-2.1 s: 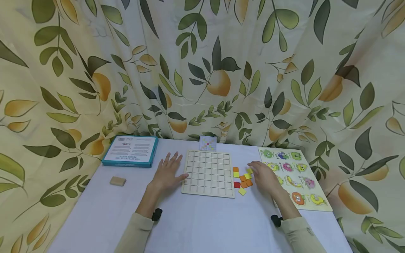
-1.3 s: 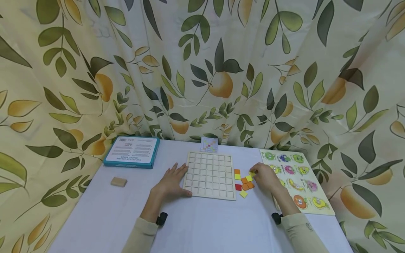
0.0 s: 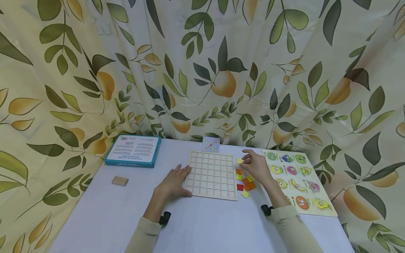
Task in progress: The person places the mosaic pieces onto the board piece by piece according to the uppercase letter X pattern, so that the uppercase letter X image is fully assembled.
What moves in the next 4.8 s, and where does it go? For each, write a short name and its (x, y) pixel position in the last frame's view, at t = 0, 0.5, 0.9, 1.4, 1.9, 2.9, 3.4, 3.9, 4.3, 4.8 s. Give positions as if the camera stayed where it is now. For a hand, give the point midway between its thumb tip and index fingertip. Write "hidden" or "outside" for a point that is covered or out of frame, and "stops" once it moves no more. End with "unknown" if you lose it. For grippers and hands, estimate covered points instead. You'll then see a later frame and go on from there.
yellow square mosaic tile: (240, 161) (226, 156) (215, 155) (206, 156) (201, 158) stops
right hand: (248, 158) (234, 153) (223, 152) (214, 153) (209, 154) (208, 156) (217, 155) (233, 157) (246, 162) (257, 170)

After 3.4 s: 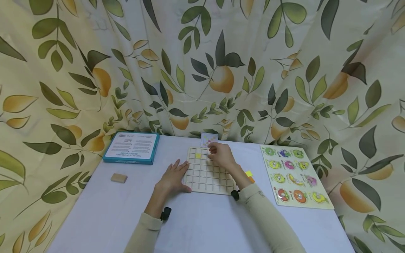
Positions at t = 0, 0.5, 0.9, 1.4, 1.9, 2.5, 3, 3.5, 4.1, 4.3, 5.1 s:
yellow square mosaic tile: (249, 174) (249, 174) (249, 174) (249, 174) (249, 173) (251, 172) (246, 163) (231, 160) (218, 159) (214, 159) (206, 161)
right hand: (215, 151) (232, 153) (245, 158) (255, 166) (258, 171) (260, 170) (254, 161) (240, 157) (227, 155) (223, 155) (215, 157)

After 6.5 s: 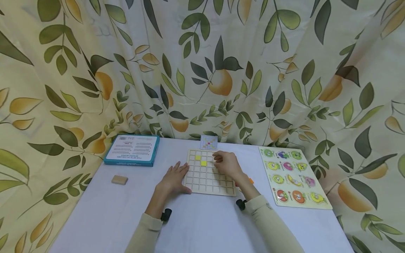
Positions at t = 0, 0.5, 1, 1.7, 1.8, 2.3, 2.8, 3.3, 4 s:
right hand: (222, 159) (237, 165) (245, 171) (244, 172) (244, 171) (243, 165) (242, 164) (244, 170) (244, 179)

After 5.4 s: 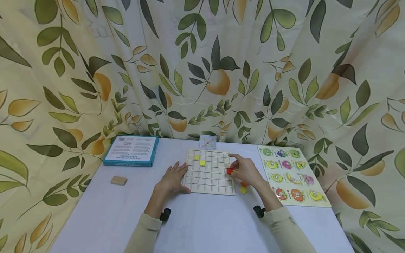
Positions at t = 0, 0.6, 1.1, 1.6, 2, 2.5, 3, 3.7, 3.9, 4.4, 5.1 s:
red square mosaic tile: (230, 171) (221, 168) (217, 167) (213, 168) (209, 169) stops
right hand: (237, 165) (228, 162) (224, 161) (219, 162) (216, 163) (215, 164) (226, 161) (244, 169) (244, 170) (244, 169) (240, 164)

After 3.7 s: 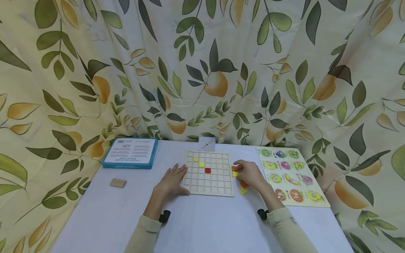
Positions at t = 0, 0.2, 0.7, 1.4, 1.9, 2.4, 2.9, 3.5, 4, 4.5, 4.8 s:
yellow square mosaic tile: (235, 174) (235, 174) (235, 175) (231, 170) (224, 171) (218, 174) (215, 177) stops
right hand: (243, 170) (243, 171) (243, 170) (239, 165) (231, 167) (225, 169) (222, 172) (221, 173) (229, 172) (241, 175) (247, 181)

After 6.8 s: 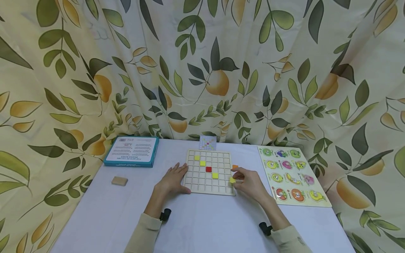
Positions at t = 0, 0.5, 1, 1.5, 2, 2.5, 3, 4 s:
yellow square mosaic tile: (232, 180) (225, 180) (222, 182) stops
orange square mosaic tile: (235, 167) (235, 167) (235, 167) (235, 167) (235, 167) (235, 168) (235, 168) (228, 159)
right hand: (239, 177) (231, 176) (229, 177) (229, 177) (241, 169) (243, 165) (243, 163) (237, 150)

